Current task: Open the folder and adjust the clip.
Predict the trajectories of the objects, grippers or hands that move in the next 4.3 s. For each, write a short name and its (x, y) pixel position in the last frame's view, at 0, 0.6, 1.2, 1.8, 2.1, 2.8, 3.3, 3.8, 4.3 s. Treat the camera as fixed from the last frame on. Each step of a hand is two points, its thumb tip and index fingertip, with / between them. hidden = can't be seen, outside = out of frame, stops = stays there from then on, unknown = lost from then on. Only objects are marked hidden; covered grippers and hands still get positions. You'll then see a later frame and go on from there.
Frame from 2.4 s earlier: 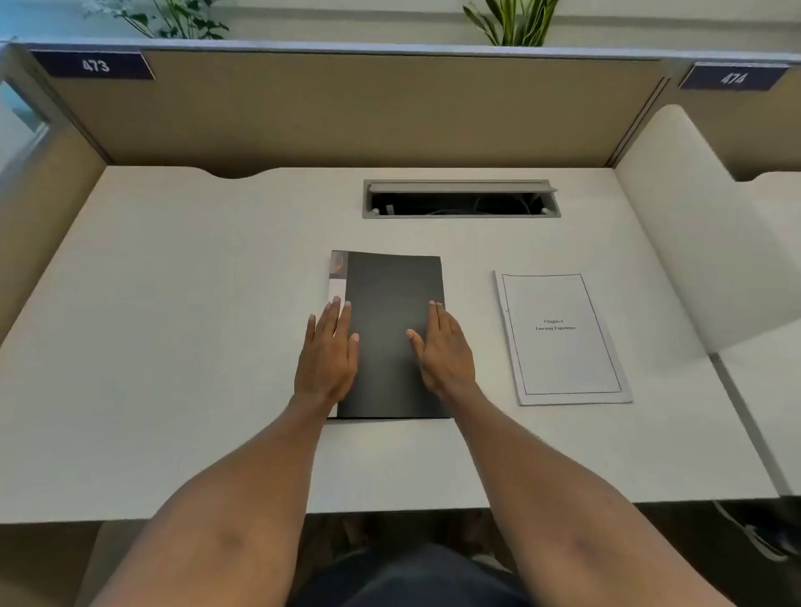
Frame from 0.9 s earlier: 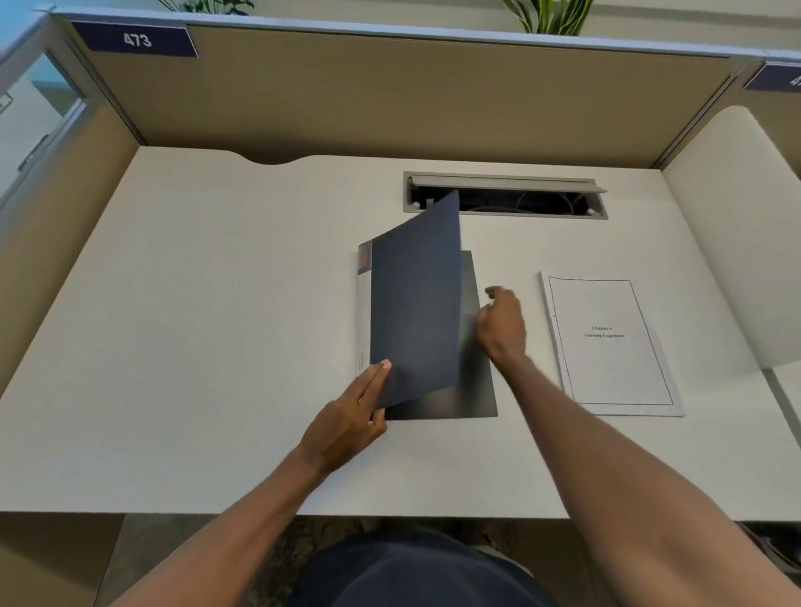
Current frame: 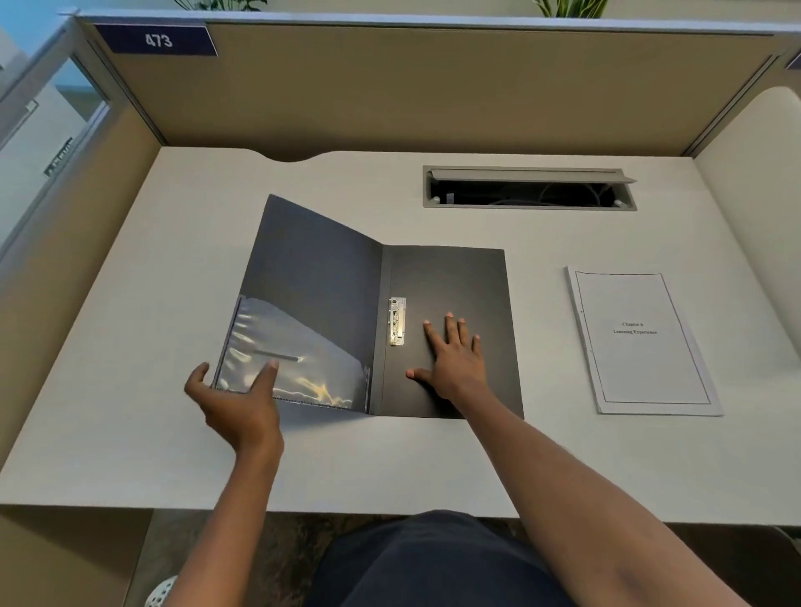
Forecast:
left hand: (273, 360)/(209, 363) (281, 387)/(246, 376) (401, 350)/(369, 310) (408, 359)/(375, 312) (401, 357)/(375, 314) (408, 357)/(376, 314) stops
right hand: (408, 367)/(431, 318) (408, 369)/(431, 318) (408, 369)/(429, 318) (391, 336)/(431, 310) (389, 338)/(433, 306) (393, 335)/(433, 304) (397, 311)/(404, 308) (408, 285)/(396, 283) (414, 304)/(399, 275)

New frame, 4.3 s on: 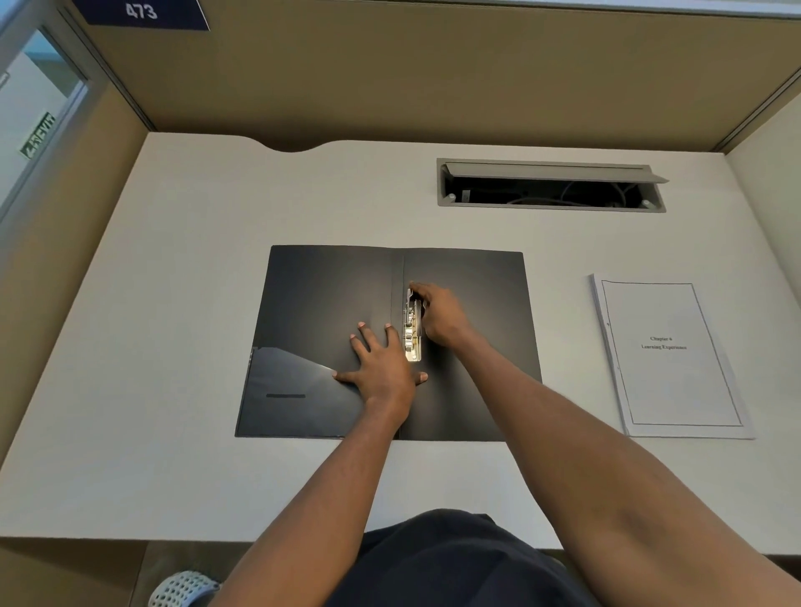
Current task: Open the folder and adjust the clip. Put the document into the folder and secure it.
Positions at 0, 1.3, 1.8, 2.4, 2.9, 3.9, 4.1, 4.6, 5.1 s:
white printed document: (670, 354) (670, 354) (666, 356) (659, 357) (661, 356) (581, 341) (546, 342) (495, 336) (477, 335)
left hand: (426, 377)/(388, 325) (557, 362)/(536, 329) (635, 377)/(620, 375) (637, 366)/(615, 368) (625, 370)/(628, 368) (534, 353)/(537, 349) (497, 356)/(493, 352) (417, 370)/(394, 308) (412, 386)/(392, 322)
right hand: (431, 317)/(415, 284) (610, 339)/(611, 319) (717, 366)/(740, 362) (696, 381)/(735, 372) (697, 379)/(743, 362) (657, 350)/(656, 361) (619, 353)/(614, 358) (561, 343)/(555, 339) (540, 339)/(538, 339)

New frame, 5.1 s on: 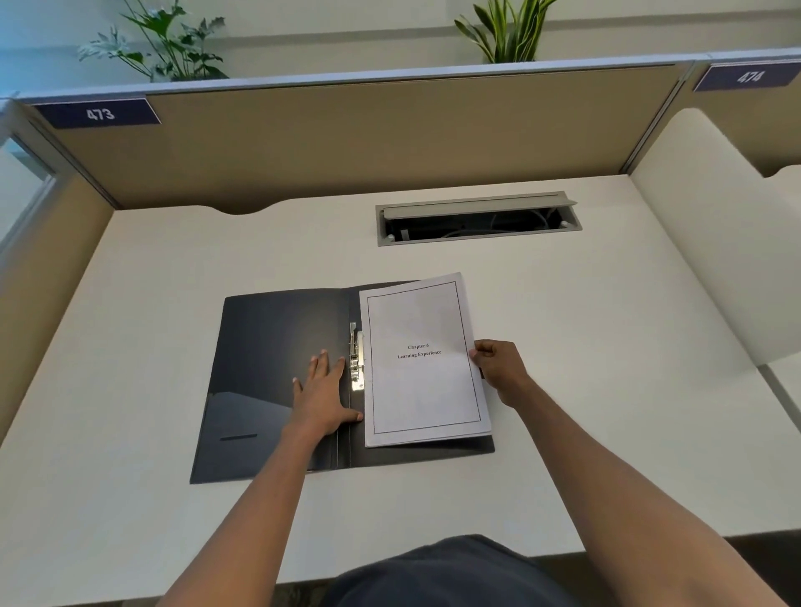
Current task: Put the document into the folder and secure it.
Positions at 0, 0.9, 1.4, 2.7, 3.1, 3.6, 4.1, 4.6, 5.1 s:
white printed document: (422, 359) (414, 366) stops
left hand: (360, 414)/(338, 355) (354, 405)/(339, 354) (337, 355)/(333, 335) (366, 293)/(371, 283) (389, 294)/(397, 294) (389, 301)/(397, 297) (359, 295)/(362, 295) (358, 302)/(359, 298) (357, 303)/(359, 303)
right hand: (473, 354)/(475, 355) (465, 356)/(462, 360) (461, 346)/(469, 366) (453, 383)/(447, 381) (425, 453)/(418, 449) (419, 450)/(414, 444) (460, 404)/(467, 392) (456, 417)/(473, 391) (453, 418)/(472, 386)

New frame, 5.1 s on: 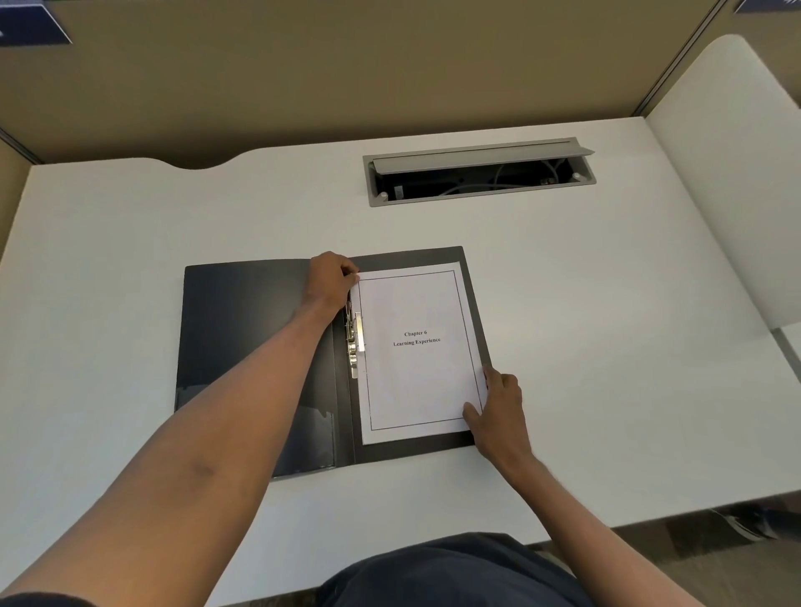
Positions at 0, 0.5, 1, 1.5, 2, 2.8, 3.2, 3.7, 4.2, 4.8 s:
left hand: (352, 279)/(354, 278) (350, 279)/(352, 279) (350, 280)/(351, 276) (338, 302)/(335, 304) (349, 332)/(351, 336) (358, 367)/(343, 378) (361, 370)/(344, 381) (357, 372)/(344, 381) (349, 376)/(346, 377) (238, 364)/(213, 345)
right hand: (469, 405)/(487, 368) (471, 403)/(486, 367) (466, 411)/(473, 370) (467, 410)/(471, 369) (469, 412)/(473, 370) (469, 410)/(473, 370) (468, 409)/(473, 370) (468, 411)/(472, 370) (469, 400)/(480, 364) (375, 418)/(381, 370)

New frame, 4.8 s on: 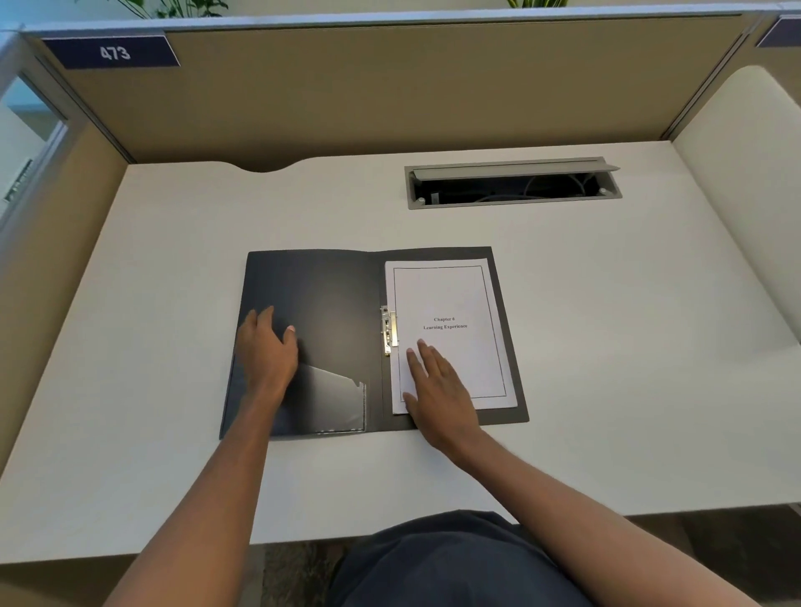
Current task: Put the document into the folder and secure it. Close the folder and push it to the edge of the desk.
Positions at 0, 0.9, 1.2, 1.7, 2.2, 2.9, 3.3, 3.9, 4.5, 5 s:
dark gray folder: (373, 338) (368, 336) (370, 335) (398, 337) (457, 328) (447, 337) (448, 338) (449, 339) (432, 338) (358, 276)
left hand: (289, 329)/(268, 312) (235, 306)/(238, 313) (238, 282)/(241, 280) (340, 238)/(357, 256) (453, 353)/(445, 312) (453, 357)/(444, 322) (406, 345)/(377, 317) (401, 341)/(391, 324) (375, 340)/(367, 326) (301, 275)/(303, 270)
right hand: (405, 387)/(413, 345) (403, 401)/(410, 363) (404, 401)/(411, 363) (355, 270)/(377, 242) (501, 318)/(515, 289) (473, 364)/(492, 327) (473, 363)/(492, 325) (482, 351)/(493, 327) (472, 336)/(489, 312) (392, 269)/(411, 249)

